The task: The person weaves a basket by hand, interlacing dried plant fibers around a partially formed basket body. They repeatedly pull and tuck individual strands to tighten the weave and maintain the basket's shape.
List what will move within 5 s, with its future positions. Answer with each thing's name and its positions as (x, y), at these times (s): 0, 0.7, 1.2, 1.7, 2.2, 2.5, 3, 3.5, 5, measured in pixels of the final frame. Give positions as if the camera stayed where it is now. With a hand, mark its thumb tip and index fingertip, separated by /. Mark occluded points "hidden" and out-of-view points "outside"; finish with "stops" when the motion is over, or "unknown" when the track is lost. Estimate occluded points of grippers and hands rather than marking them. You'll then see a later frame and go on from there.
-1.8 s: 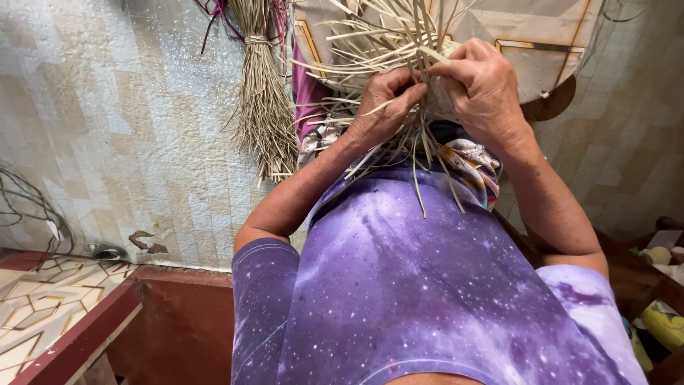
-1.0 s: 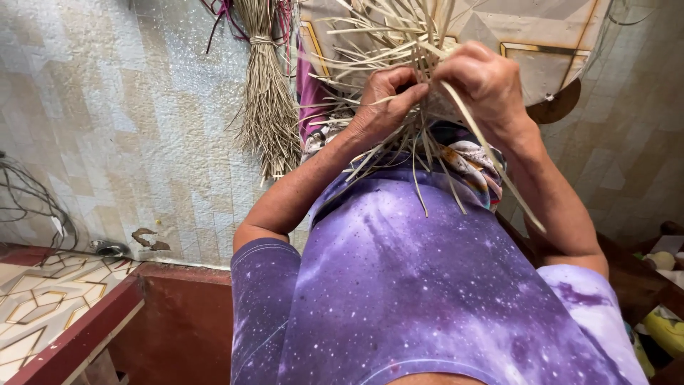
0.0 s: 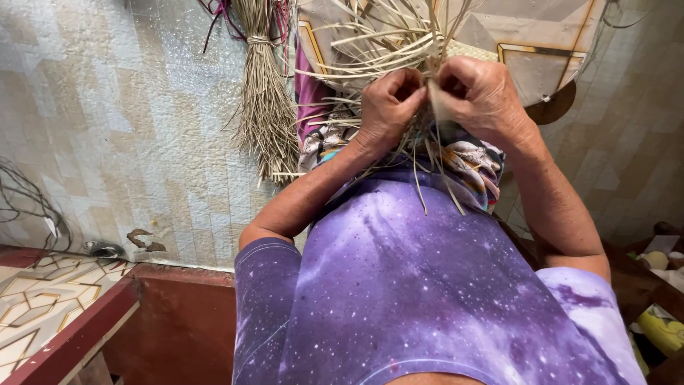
partially woven straw basket: (436, 71) (444, 75) (443, 76) (442, 72) (446, 72) (441, 74) (448, 71) (452, 75) (444, 76)
left hand: (428, 87)/(424, 81) (431, 88)/(423, 95) (419, 96)/(428, 86) (411, 92)/(409, 87) (420, 96)/(425, 96) (423, 94)/(426, 92) (425, 94)/(430, 95) (430, 93)/(432, 94) (428, 89)/(427, 97)
right hand: (425, 90)/(438, 94) (462, 96)/(469, 75) (457, 96)/(474, 64) (464, 96)/(479, 46) (478, 87)/(494, 45) (427, 88)/(426, 77) (426, 108)/(426, 106) (445, 113)/(440, 114) (451, 102)/(449, 106)

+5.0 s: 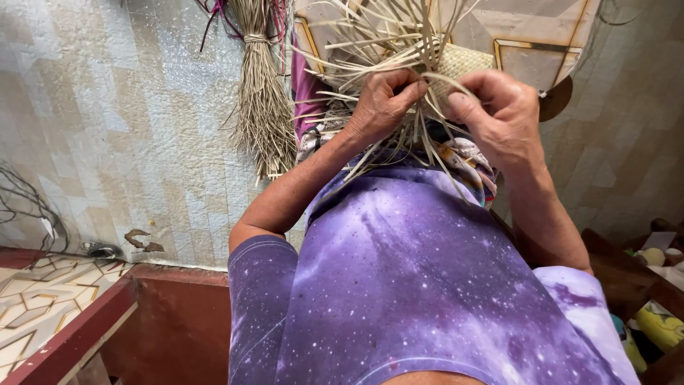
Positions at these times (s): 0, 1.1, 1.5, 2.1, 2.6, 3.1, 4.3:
left hand: (425, 85)/(424, 93) (429, 86)/(433, 83) (422, 87)/(432, 85) (430, 83)/(431, 89) (432, 87)/(418, 93) (431, 86)/(423, 75) (419, 86)/(413, 78)
right hand: (448, 98)/(446, 102) (452, 85)/(445, 63) (432, 79)/(431, 71) (430, 97)/(436, 94) (506, 60)/(463, 80) (445, 93)/(443, 88) (430, 94)/(424, 88)

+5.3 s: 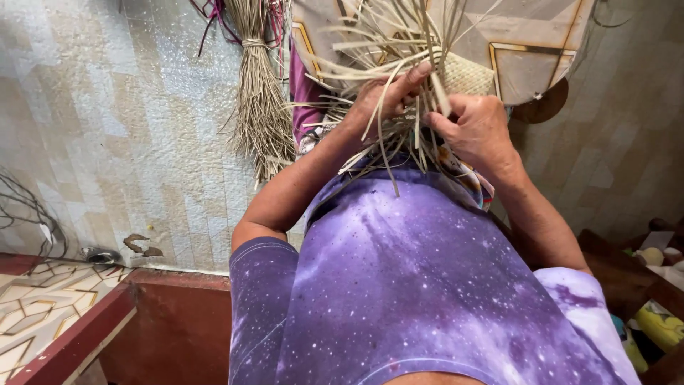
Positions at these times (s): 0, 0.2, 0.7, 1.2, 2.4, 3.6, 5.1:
left hand: (428, 72)/(420, 96) (427, 95)/(422, 99) (424, 90)/(419, 85) (421, 93)/(422, 93) (433, 81)/(431, 80) (438, 94)/(439, 88) (430, 91)/(430, 90)
right hand: (428, 111)/(434, 119) (429, 112)/(438, 120) (431, 106)/(439, 118) (435, 104)/(439, 115) (429, 75)/(431, 70) (454, 109)/(452, 101) (429, 70)/(432, 69)

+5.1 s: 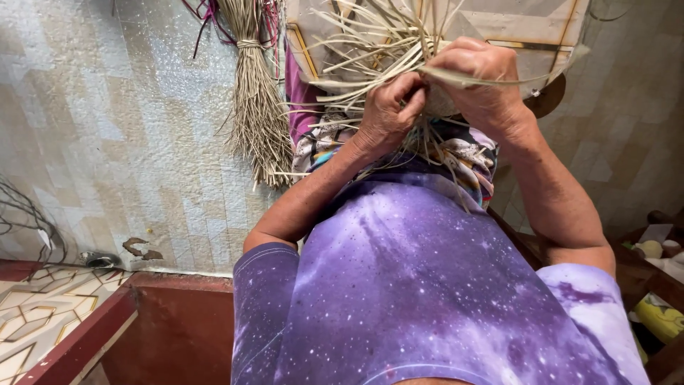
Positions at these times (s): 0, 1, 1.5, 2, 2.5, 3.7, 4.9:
left hand: (425, 94)/(425, 93) (442, 91)/(440, 86) (431, 83)/(433, 66) (421, 91)/(422, 90) (423, 83)/(411, 94) (416, 89)/(410, 82) (408, 101)/(407, 103)
right hand: (424, 74)/(427, 73) (445, 107)/(443, 108) (445, 80)/(443, 61) (422, 70)/(426, 70) (519, 116)/(467, 127) (415, 90)/(414, 81) (434, 102)/(436, 85)

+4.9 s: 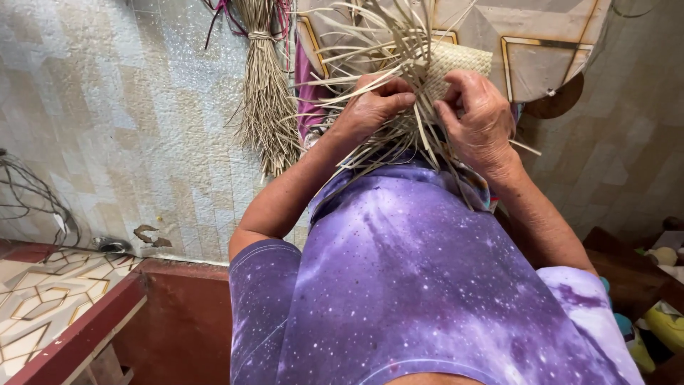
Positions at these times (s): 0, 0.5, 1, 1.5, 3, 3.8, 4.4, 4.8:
left hand: (417, 99)/(415, 101) (427, 100)/(428, 99) (424, 96)/(431, 97) (438, 93)/(434, 101) (434, 88)/(429, 102) (430, 94)/(427, 104) (423, 87)/(432, 89) (419, 88)/(428, 85)
right hand: (443, 100)/(446, 83) (413, 88)/(414, 80) (428, 114)/(425, 115) (450, 108)/(448, 108) (435, 108)/(434, 103) (448, 110)/(442, 114) (452, 87)/(449, 67) (435, 79)/(429, 71)

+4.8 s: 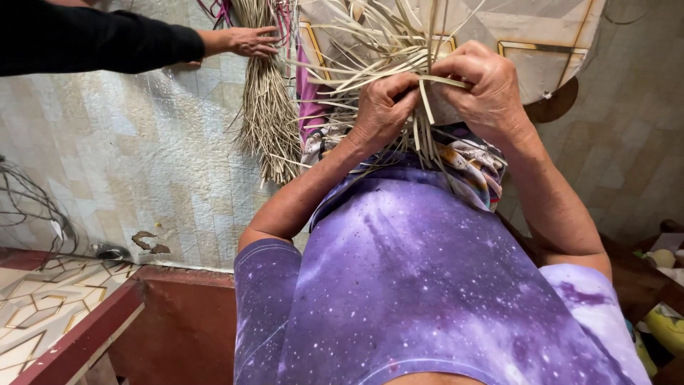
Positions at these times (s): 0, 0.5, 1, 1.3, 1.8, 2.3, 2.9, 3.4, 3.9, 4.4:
partially woven straw basket: (438, 81) (434, 79) (437, 82) (443, 78) (442, 75) (443, 73) (440, 73) (443, 74) (448, 81) (448, 71)
left hand: (420, 89)/(430, 86) (422, 84)/(421, 93) (431, 90)/(424, 98) (427, 75)/(417, 96) (433, 85)/(425, 91) (436, 79)/(430, 76) (426, 83)/(422, 77) (427, 78)/(418, 88) (429, 85)/(419, 94) (420, 90)/(429, 90)
right hand: (436, 80)/(430, 72) (432, 96)/(433, 100) (493, 86)/(447, 101) (422, 112)/(433, 109) (424, 108)/(433, 108) (428, 99)/(434, 97) (437, 84)/(423, 70) (422, 99)/(431, 99) (449, 121)/(469, 61) (461, 96)/(493, 46)

